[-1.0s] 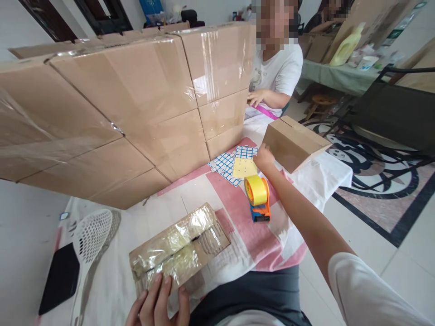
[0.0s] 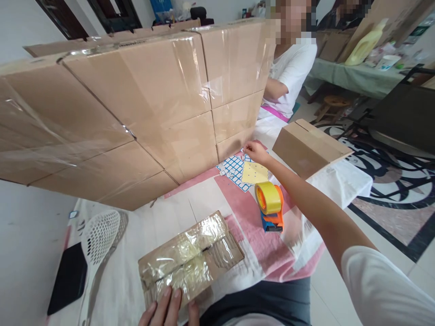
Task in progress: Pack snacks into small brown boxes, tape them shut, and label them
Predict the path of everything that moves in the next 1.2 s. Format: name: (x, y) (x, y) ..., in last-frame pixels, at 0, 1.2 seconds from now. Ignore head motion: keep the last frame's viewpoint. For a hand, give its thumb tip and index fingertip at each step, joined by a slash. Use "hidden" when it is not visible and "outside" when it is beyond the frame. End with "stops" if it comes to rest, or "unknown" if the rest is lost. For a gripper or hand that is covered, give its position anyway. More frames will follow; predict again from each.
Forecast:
small blue-edged label sticker: (243, 151) (245, 243)
left hand: (184, 297)/(181, 297) (187, 298)/(178, 289)
right hand: (243, 150)/(242, 152) (243, 241)/(243, 235)

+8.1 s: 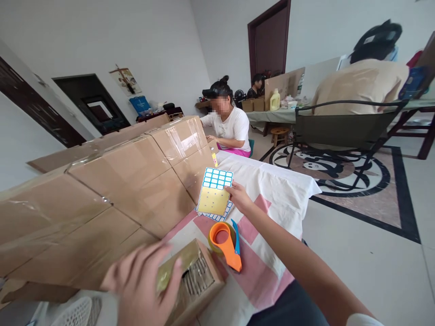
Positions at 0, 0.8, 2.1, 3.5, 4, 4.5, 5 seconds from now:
small brown taped box with torn patch: (190, 281) (190, 281) (190, 281) (189, 281) (172, 295) (168, 304) (171, 305)
half-used yellow label sheet: (215, 191) (228, 197) (242, 185) stops
small blue-edged label sticker: hidden hidden hidden (215, 258) (211, 268) (200, 276) (201, 283)
left hand: (188, 246)/(185, 231) (224, 213)/(230, 198) (203, 225)/(204, 225) (203, 244)/(203, 237) (172, 265)/(171, 265) (164, 276)/(164, 271) (168, 276)/(168, 271)
right hand: (223, 186)/(222, 184) (231, 213)/(227, 207) (240, 205)/(239, 204) (216, 254)/(219, 261) (210, 264)/(215, 272) (201, 270)/(205, 282) (200, 277)/(209, 289)

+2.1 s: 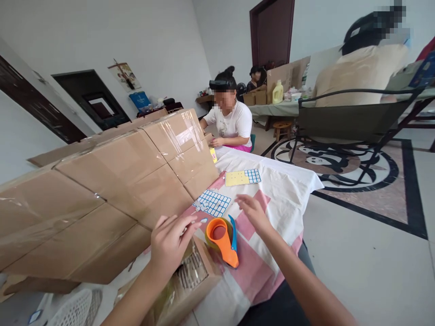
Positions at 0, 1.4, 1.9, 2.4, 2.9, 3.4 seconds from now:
small brown taped box with torn patch: (184, 283) (180, 278) (165, 291) (161, 300) (164, 301) (164, 304)
small blue-edged label sticker: hidden (210, 254) (206, 264) (194, 272) (195, 279) (198, 281)
left hand: (195, 221)/(196, 222) (197, 240)/(197, 233) (166, 261)/(166, 261) (157, 272)/(159, 266) (161, 272)/(162, 266) (165, 271)/(166, 264)
right hand: (237, 201)/(236, 200) (210, 251)/(214, 258) (204, 261)/(210, 269) (195, 267)/(199, 279) (194, 274)/(203, 286) (197, 274)/(205, 286)

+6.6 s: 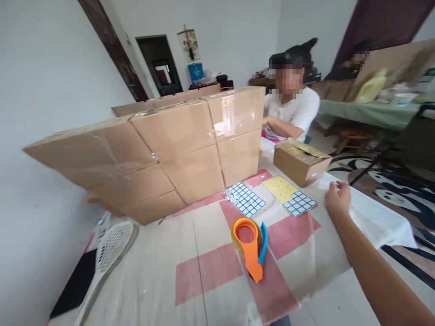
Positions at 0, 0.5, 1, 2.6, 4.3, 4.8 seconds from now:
orange and blue tape dispenser with yellow tape: (249, 244) (249, 244) (244, 246) (241, 251) stops
green and white snack pouch: hidden hidden hidden (124, 200) hidden (45, 236)

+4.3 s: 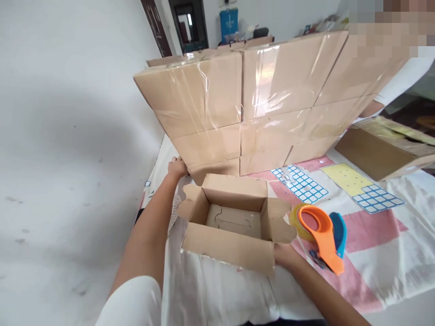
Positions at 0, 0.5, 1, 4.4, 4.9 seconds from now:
orange and blue tape dispenser with yellow tape: (319, 234) (319, 234) (319, 234) (324, 228) (305, 221)
green and white snack pouch: hidden (159, 189) (237, 226) hidden hidden

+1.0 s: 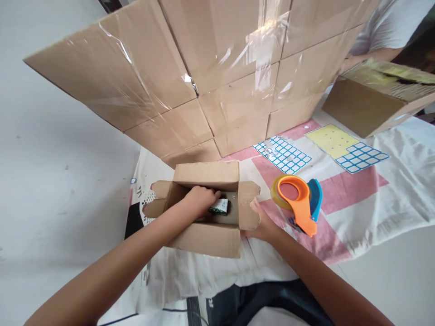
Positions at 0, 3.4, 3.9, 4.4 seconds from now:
small brown box with taped flaps: (204, 208) hidden hidden (251, 199)
orange and blue tape dispenser with yellow tape: (297, 201) (302, 195) (288, 190) (302, 226)
right hand: (233, 231)/(232, 197) (273, 197)/(276, 186) (283, 206)/(275, 188) (326, 253)/(312, 225)

